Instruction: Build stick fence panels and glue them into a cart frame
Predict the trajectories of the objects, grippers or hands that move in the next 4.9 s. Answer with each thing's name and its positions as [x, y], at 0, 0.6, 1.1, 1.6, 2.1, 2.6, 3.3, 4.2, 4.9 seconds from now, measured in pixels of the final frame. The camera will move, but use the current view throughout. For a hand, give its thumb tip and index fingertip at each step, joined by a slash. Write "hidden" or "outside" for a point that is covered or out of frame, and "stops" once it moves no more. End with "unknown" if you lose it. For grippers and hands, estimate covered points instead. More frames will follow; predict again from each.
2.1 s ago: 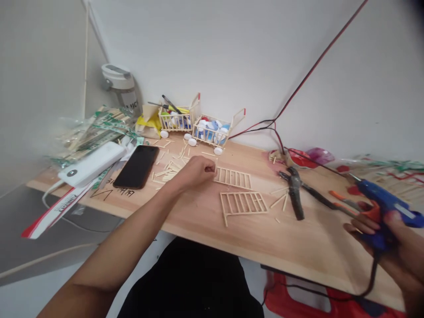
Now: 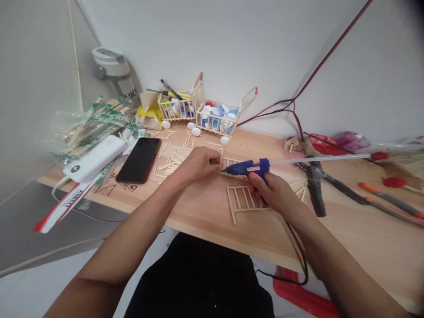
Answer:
blue hot glue gun: [250, 169] [251, 170] [253, 171] [252, 171] [254, 170] [274, 169] [262, 170] [284, 165] [414, 212]
left hand: [218, 166]/[218, 171] [217, 166]/[218, 171] [217, 166]/[218, 170] [218, 165]/[217, 171] [217, 166]/[217, 171] [218, 167]/[218, 171] [222, 165]/[220, 168] [204, 154]/[217, 153] [206, 148]/[212, 146]
right hand: [250, 173]/[253, 189] [251, 175]/[257, 190] [253, 175]/[258, 190] [252, 176]/[258, 189] [253, 175]/[259, 190] [280, 169]/[267, 180] [260, 173]/[259, 191] [289, 165]/[272, 173] unknown

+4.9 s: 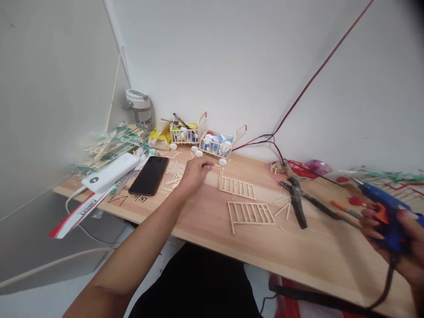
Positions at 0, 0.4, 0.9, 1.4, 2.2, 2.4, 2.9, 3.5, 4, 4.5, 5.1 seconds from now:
blue hot glue gun: [352, 215] [417, 242] [412, 246] [407, 251] stops
narrow stick fence panel: [237, 188] [237, 188] [237, 188] [237, 188] [237, 188] [237, 188] [229, 185] [228, 184] [227, 184] [237, 185] [237, 185]
left hand: [210, 167]/[215, 166] [213, 168]/[215, 167] [212, 170]/[215, 169] [213, 169]/[218, 169] [209, 173]/[214, 171] [214, 169]/[219, 168] [224, 175]/[229, 173] [224, 172]/[224, 175] [224, 172]/[223, 175] [223, 171]/[224, 174] [214, 167]/[219, 167]

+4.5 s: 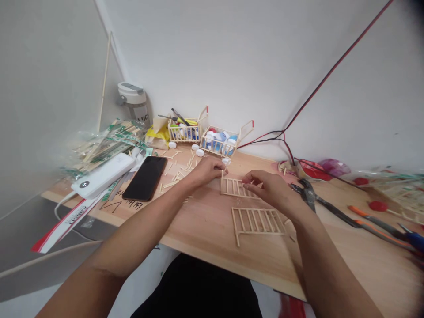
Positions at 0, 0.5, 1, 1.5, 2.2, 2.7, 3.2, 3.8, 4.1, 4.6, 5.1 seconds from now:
stick fence panel with a protruding post: [258, 221] [258, 221] [258, 223] [278, 203] [294, 183] [280, 178] [302, 185] [313, 187] [313, 191] [300, 187] [373, 200]
left hand: [226, 173]/[227, 176] [216, 169]/[221, 168] [215, 164]/[217, 164] [214, 171]/[218, 169] [215, 185]/[219, 183] [215, 185]/[220, 181] [266, 185]/[262, 164] [292, 223]/[291, 233] [287, 201]/[285, 210] [295, 215]/[281, 227] [264, 223]/[266, 221]
right hand: [245, 184]/[245, 185] [263, 216]/[259, 217] [267, 232]/[267, 239] [294, 205]/[293, 210] [304, 180]/[306, 190] [287, 175]/[287, 182] [319, 184]/[304, 183] [335, 190]/[323, 185] [336, 194]/[324, 190] [322, 197]/[315, 190] [396, 209]/[386, 203]

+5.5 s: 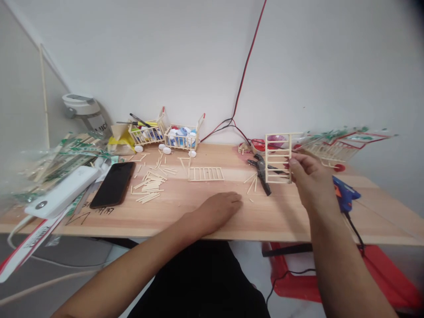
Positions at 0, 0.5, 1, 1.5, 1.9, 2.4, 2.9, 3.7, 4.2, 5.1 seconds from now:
stick fence panel with a protruding post: [278, 158] [270, 160] [263, 161] [256, 164] [264, 163] [260, 163] [252, 161] [240, 184] [256, 178] [249, 188]
left hand: [235, 209]/[241, 210] [247, 208]/[239, 188] [226, 212]/[233, 210] [214, 205]/[220, 207] [196, 208]/[199, 212] [180, 203]/[181, 206] [161, 168]/[159, 171] [109, 160]/[98, 156] [1, 107]/outside [101, 116]/[100, 114]
right hand: [289, 159]/[284, 158] [281, 161]/[277, 158] [273, 161]/[270, 159] [265, 162]/[262, 161] [274, 162]/[270, 161] [268, 162]/[266, 162] [257, 162]/[257, 163] [243, 182]/[239, 180] [255, 177]/[253, 177] [251, 175]/[250, 175]

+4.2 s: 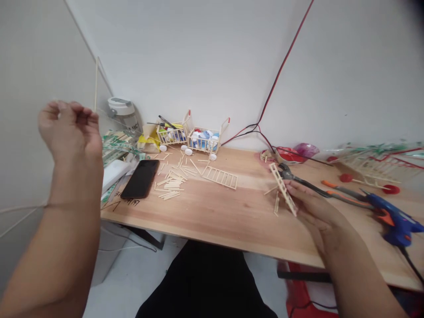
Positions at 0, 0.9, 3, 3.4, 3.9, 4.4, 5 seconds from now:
stick fence panel with a protruding post: [283, 189] [272, 198] [266, 196] stops
narrow stick fence panel: [219, 178] [219, 178] hidden [231, 178] [222, 178] [213, 177] [214, 178]
left hand: [70, 107]/[62, 105] [137, 116]/[137, 114] unknown
right hand: [282, 188]/[278, 187] [275, 185]/[274, 185] [198, 165]/[199, 169] [195, 166]/[197, 167] [201, 165]/[203, 166] [208, 171]/[208, 173] [208, 171]/[208, 173]

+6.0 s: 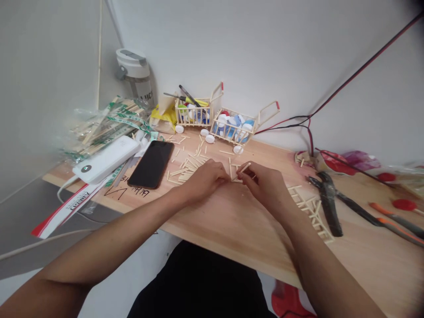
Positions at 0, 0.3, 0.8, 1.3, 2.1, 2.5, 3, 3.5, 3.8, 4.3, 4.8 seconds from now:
short wooden stick: [231, 169] [230, 169] [231, 167] [233, 167] [232, 167] [234, 164] [236, 163] [237, 163] [239, 165] stops
left hand: [228, 179]/[233, 185] [229, 180]/[230, 185] [227, 182]/[231, 186] [228, 180]/[234, 185] [227, 181]/[231, 183] [228, 177]/[234, 179] [228, 174]/[232, 179] [232, 170]/[238, 176] [240, 176]/[243, 179] stops

